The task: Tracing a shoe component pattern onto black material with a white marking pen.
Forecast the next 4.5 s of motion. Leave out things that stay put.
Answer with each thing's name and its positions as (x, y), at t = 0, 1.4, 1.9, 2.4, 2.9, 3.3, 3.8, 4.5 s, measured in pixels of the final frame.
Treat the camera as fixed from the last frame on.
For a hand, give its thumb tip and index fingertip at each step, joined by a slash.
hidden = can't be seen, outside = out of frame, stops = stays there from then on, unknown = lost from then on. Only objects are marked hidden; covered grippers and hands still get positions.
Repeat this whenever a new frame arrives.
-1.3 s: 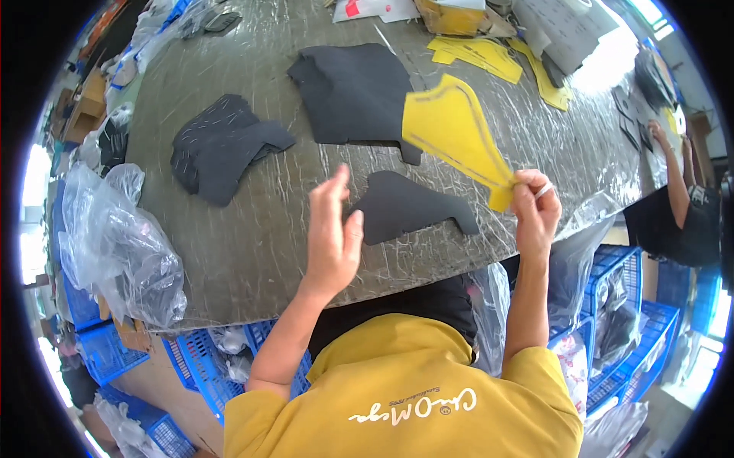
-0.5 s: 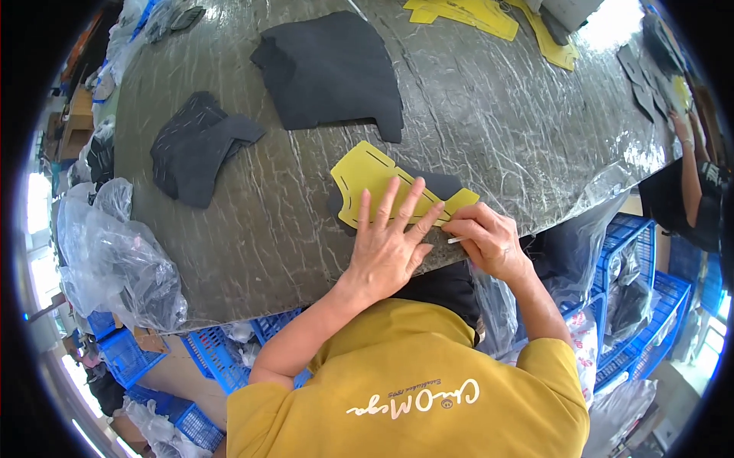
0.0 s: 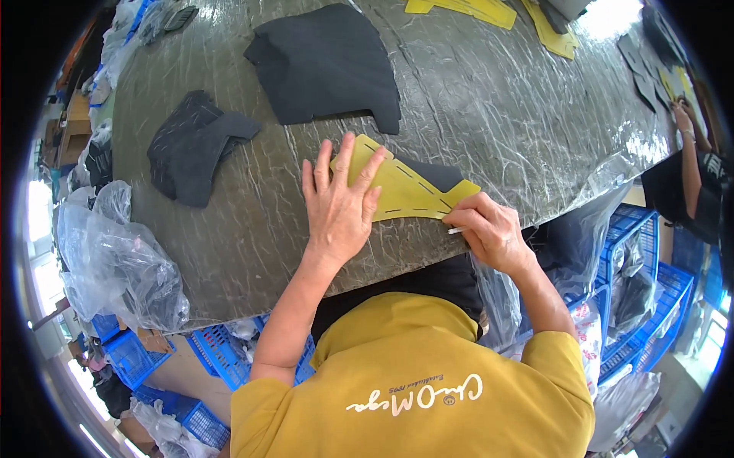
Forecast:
yellow slotted pattern template: (396, 187) (388, 183) (395, 169) (393, 182) (394, 202) (393, 200) (396, 191) (379, 198)
white marking pen: hidden (463, 161) (499, 151) (479, 161) (480, 212) (479, 214) (482, 210) (458, 194)
left hand: (372, 186)/(381, 151) (363, 229)/(353, 193) (362, 217)/(345, 180) (363, 222)/(356, 198) (365, 247)/(363, 223) (365, 249)/(366, 225) (362, 237)/(380, 213) (352, 248)/(363, 221)

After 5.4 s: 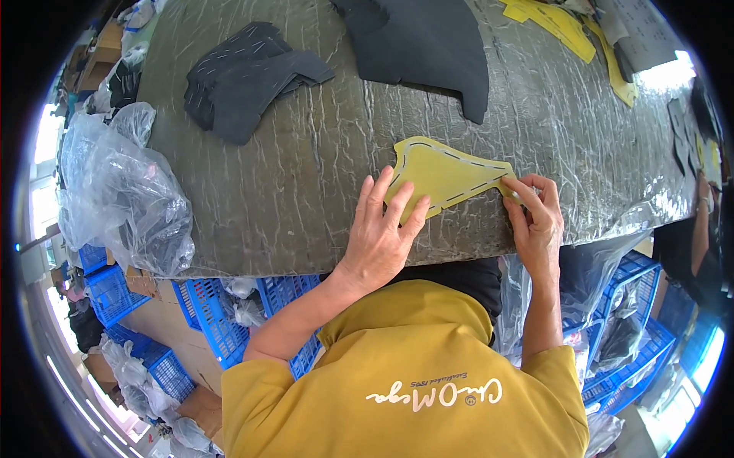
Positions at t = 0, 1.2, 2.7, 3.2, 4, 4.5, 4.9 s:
yellow slotted pattern template: (442, 174) (448, 164) (457, 160) (453, 164) (453, 165) (458, 162) (429, 158)
white marking pen: (515, 196) (511, 191) (445, 205) (506, 182) (527, 175) (544, 167) (468, 152)
left hand: (408, 223)/(423, 198) (400, 197)/(435, 173) (412, 188)/(456, 170) (411, 185)/(462, 171) (407, 186)/(461, 169) (422, 190)/(459, 169) (447, 201)/(456, 172)
right hand: (510, 198)/(508, 179) (507, 193)/(503, 176) (437, 204)/(439, 198) (484, 179)/(487, 178) (519, 168)/(518, 169) (539, 160)/(536, 162) (470, 149)/(467, 146)

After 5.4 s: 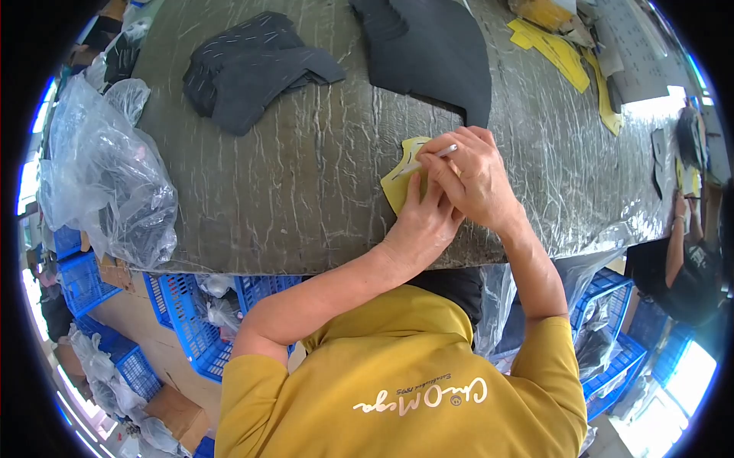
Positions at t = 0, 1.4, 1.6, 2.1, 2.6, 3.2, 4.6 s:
yellow slotted pattern template: (413, 169) (419, 165) (421, 166) (428, 169) (433, 171) (438, 175) (529, 112)
white marking pen: (427, 160) (459, 138) (468, 148) (487, 159) (505, 174) (524, 182) (571, 171)
left hand: (445, 215)/(458, 188) (440, 213)/(449, 189) (436, 211)/(449, 187) (433, 208)/(450, 182) (428, 208)/(450, 182) (422, 209)/(450, 181) (401, 190)/(394, 151)
right hand: (428, 157)/(429, 157) (450, 136)/(456, 136) (461, 142)/(465, 143) (476, 155)/(479, 158) (500, 168)/(503, 171) (515, 176)/(516, 180) (562, 169)/(562, 160)

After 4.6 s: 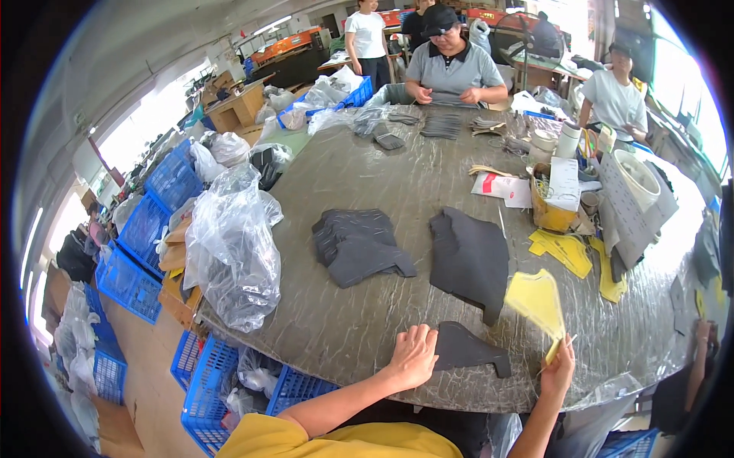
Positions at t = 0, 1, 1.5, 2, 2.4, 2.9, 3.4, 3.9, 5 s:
yellow slotted pattern template: (538, 302) (545, 289) (550, 286) (548, 288) (552, 297) (552, 305) (545, 307) (534, 312) (527, 312)
black shoe material piece: (464, 348) (456, 344) (466, 348) (378, 275) (380, 255) (366, 253) stops
black shoe material piece: (468, 278) (468, 278) (468, 278) (468, 278) (468, 278) (468, 278) (468, 278) (468, 278) (476, 296)
left hand: (434, 355)/(435, 328) (423, 342)/(427, 316) (430, 342)/(434, 321) (348, 282)/(341, 264) (378, 279)/(378, 252) (404, 298)/(408, 284) (372, 296)/(378, 287) (458, 234)/(458, 218) (456, 306)/(479, 279)
right hand: (562, 341)/(562, 334) (562, 331)/(561, 320) (567, 326)/(564, 322) (571, 328)/(569, 320) (574, 338)/(572, 328) (576, 347)/(572, 337) (571, 344)/(568, 334) (562, 346)/(560, 338) (558, 343)/(555, 334)

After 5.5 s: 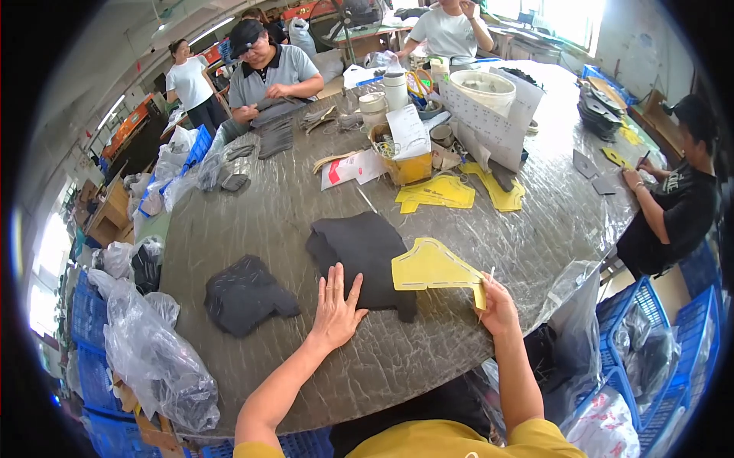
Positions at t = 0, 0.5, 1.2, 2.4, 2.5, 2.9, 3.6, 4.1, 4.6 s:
yellow slotted pattern template: (434, 268) (450, 249) (390, 343) (383, 338) (383, 336) (375, 337) (392, 342) (393, 345) (398, 340)
white marking pen: (491, 276) (502, 270) (448, 319) (425, 337) (420, 336) (409, 337) (441, 336) (451, 342) (458, 337)
left hand: (363, 309)/(359, 272) (364, 297)/(358, 263) (353, 371)/(346, 351) (362, 369)/(363, 351) (358, 367)/(360, 350) (346, 363)/(350, 347) (370, 375)/(372, 356) (376, 380)/(381, 358) (379, 378)/(385, 356)
right hand: (483, 278)/(476, 271) (498, 272)/(489, 265) (436, 327)/(436, 319) (423, 350)/(431, 336) (419, 347)/(427, 333) (416, 342)/(420, 336) (440, 348)/(444, 337) (446, 353)/(447, 340) (450, 346)/(450, 334)

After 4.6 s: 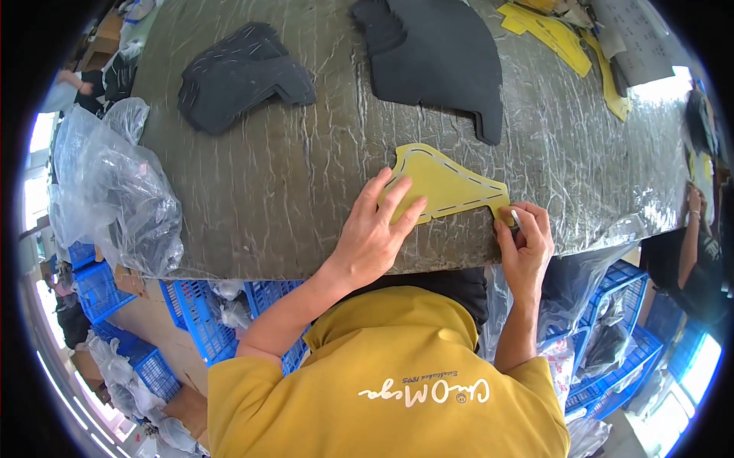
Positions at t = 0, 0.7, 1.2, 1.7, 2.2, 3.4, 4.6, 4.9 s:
white marking pen: (515, 215) (507, 215) (503, 214) (502, 212) (507, 214) (463, 217) (526, 200) (522, 201)
left hand: (399, 225)/(420, 200) (404, 224)/(421, 197) (405, 224)/(422, 194) (399, 198)/(443, 185) (396, 197)/(442, 183) (407, 203)/(454, 187) (395, 195)/(447, 185) (393, 194)/(447, 185)
right hand: (500, 221)/(508, 208) (501, 221)/(501, 200) (500, 218)/(498, 199) (498, 218)/(497, 197) (499, 219)/(501, 199) (449, 215)/(452, 212) (516, 191)/(517, 194) (515, 191)/(516, 194)

